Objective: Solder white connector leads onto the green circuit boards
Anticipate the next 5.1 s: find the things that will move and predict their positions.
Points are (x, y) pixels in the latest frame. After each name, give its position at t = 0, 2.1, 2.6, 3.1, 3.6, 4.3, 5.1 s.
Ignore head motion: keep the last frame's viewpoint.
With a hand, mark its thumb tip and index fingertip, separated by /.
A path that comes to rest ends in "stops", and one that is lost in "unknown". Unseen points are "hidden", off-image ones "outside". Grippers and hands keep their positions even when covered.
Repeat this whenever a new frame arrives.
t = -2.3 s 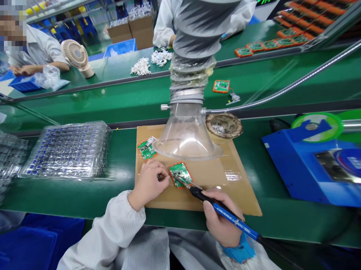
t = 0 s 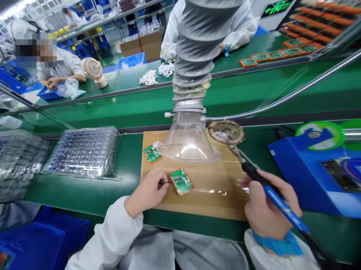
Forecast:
blue and black soldering iron: (271, 193) hidden hidden (198, 191) (207, 203) (201, 205) (219, 212)
left hand: (166, 184)/(165, 187) (159, 181)/(156, 182) (78, 138)/(83, 136) (78, 132)/(79, 134) (184, 196)/(175, 197) (176, 195)/(174, 201) (167, 183)/(165, 188)

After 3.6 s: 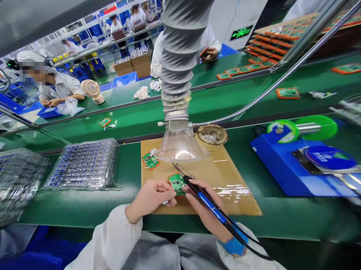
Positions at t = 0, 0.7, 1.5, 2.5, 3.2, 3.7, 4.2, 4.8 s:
blue and black soldering iron: (204, 200) (200, 203) (216, 208) (213, 211) (212, 211) (235, 205) (248, 169) (248, 188)
green circuit board with orange rim: (178, 184) (178, 181) (179, 184) (179, 184) (179, 184) (179, 184) (178, 186) (138, 126)
left hand: (182, 194)/(175, 198) (176, 197)/(175, 202) (167, 187)/(166, 191) (167, 187)/(166, 191) (167, 187)/(166, 191) (167, 187)/(165, 191) (166, 191)/(165, 195) (136, 138)/(134, 135)
right hand: (188, 194)/(189, 183) (180, 194)/(182, 186) (200, 200)/(199, 198) (196, 200)/(195, 199) (196, 200)/(195, 199) (216, 194)/(216, 194) (229, 159)/(235, 148) (229, 175)/(231, 167)

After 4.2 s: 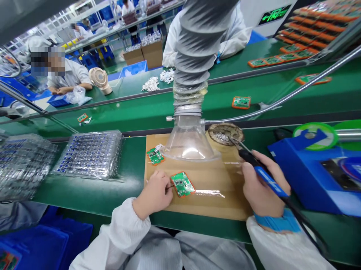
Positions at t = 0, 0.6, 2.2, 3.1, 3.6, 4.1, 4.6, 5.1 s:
blue and black soldering iron: (264, 175) (261, 195) hidden hidden hidden (201, 185) (207, 198) (208, 200)
green circuit board with orange rim: (182, 184) (145, 118) (102, 120) stops
green circuit board with orange rim: (155, 156) (155, 156) hidden hidden hidden (188, 174) stops
left hand: (168, 188)/(168, 191) (142, 131)/(140, 128) (127, 173)/(130, 173) (63, 177)/(70, 178) (64, 176)/(70, 178) (52, 170)/(57, 170) (173, 188)/(171, 188) (186, 191)/(184, 194)
right hand: (242, 162)/(251, 150) (240, 179)/(243, 170) unknown

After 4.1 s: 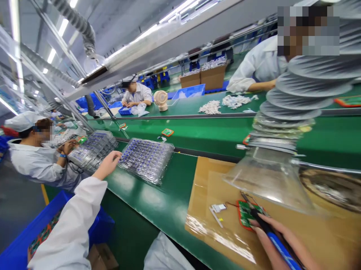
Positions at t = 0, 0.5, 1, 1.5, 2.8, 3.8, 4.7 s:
blue and black soldering iron: (275, 239) (290, 261) (296, 262) (291, 253) outside outside outside
green circuit board with orange rim: (250, 215) (250, 214) (255, 213) (251, 213) (258, 218) (259, 216) (190, 131)
left hand: (118, 157)/(120, 158) (238, 220)/(228, 219) (253, 233)/(247, 236) (237, 207)/(238, 213) (233, 208)/(236, 216) (233, 208)/(233, 215) (202, 133)/(201, 132)
right hand: (250, 226)/(251, 211) (259, 233)/(260, 220) (256, 230)/(265, 224) (262, 226)/(265, 216) (294, 253)/(293, 250) outside outside

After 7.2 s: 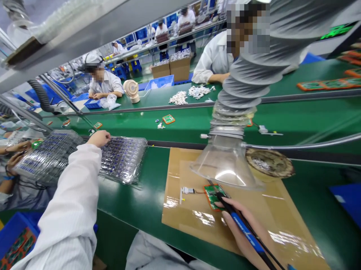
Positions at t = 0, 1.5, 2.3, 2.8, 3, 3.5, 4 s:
blue and black soldering iron: (240, 224) (252, 239) (287, 242) (275, 238) (273, 237) stops
left hand: (109, 141)/(109, 141) (214, 214)/(209, 212) (203, 195)/(205, 201) (201, 193)/(201, 198) (200, 194)/(202, 199) (201, 193)/(201, 198) (200, 193)/(200, 197)
right hand: (222, 209)/(220, 197) (223, 219)/(225, 204) (251, 213)/(252, 206) (248, 219)/(246, 217) (244, 218)/(244, 216) stops

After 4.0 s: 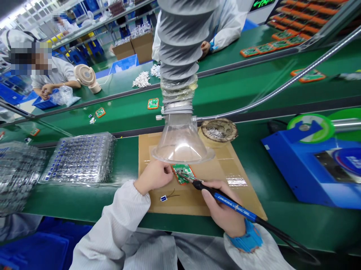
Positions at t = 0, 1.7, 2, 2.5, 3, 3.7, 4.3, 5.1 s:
blue and black soldering iron: (222, 199) (256, 200) (251, 197) (253, 197) (248, 198) (197, 195) (204, 200) (204, 197)
green circuit board with orange rim: (183, 173) (144, 143) (153, 101) stops
green circuit board with orange rim: (153, 103) (153, 103) (133, 105) (139, 117) (169, 169) (179, 174) (182, 181) (182, 178)
left hand: (169, 175)/(169, 178) (138, 137)/(135, 139) (145, 110)/(144, 108) (136, 122)/(135, 123) (155, 169)/(158, 169) (172, 201)/(171, 197) (180, 195)/(181, 198) (180, 191)/(181, 195)
right hand: (202, 189)/(202, 187) (233, 185)/(235, 178) (232, 184)/(233, 177) (233, 185)/(233, 178) (228, 185)/(230, 177) (184, 186)/(182, 172) (187, 192)/(187, 181) (182, 189)/(186, 179)

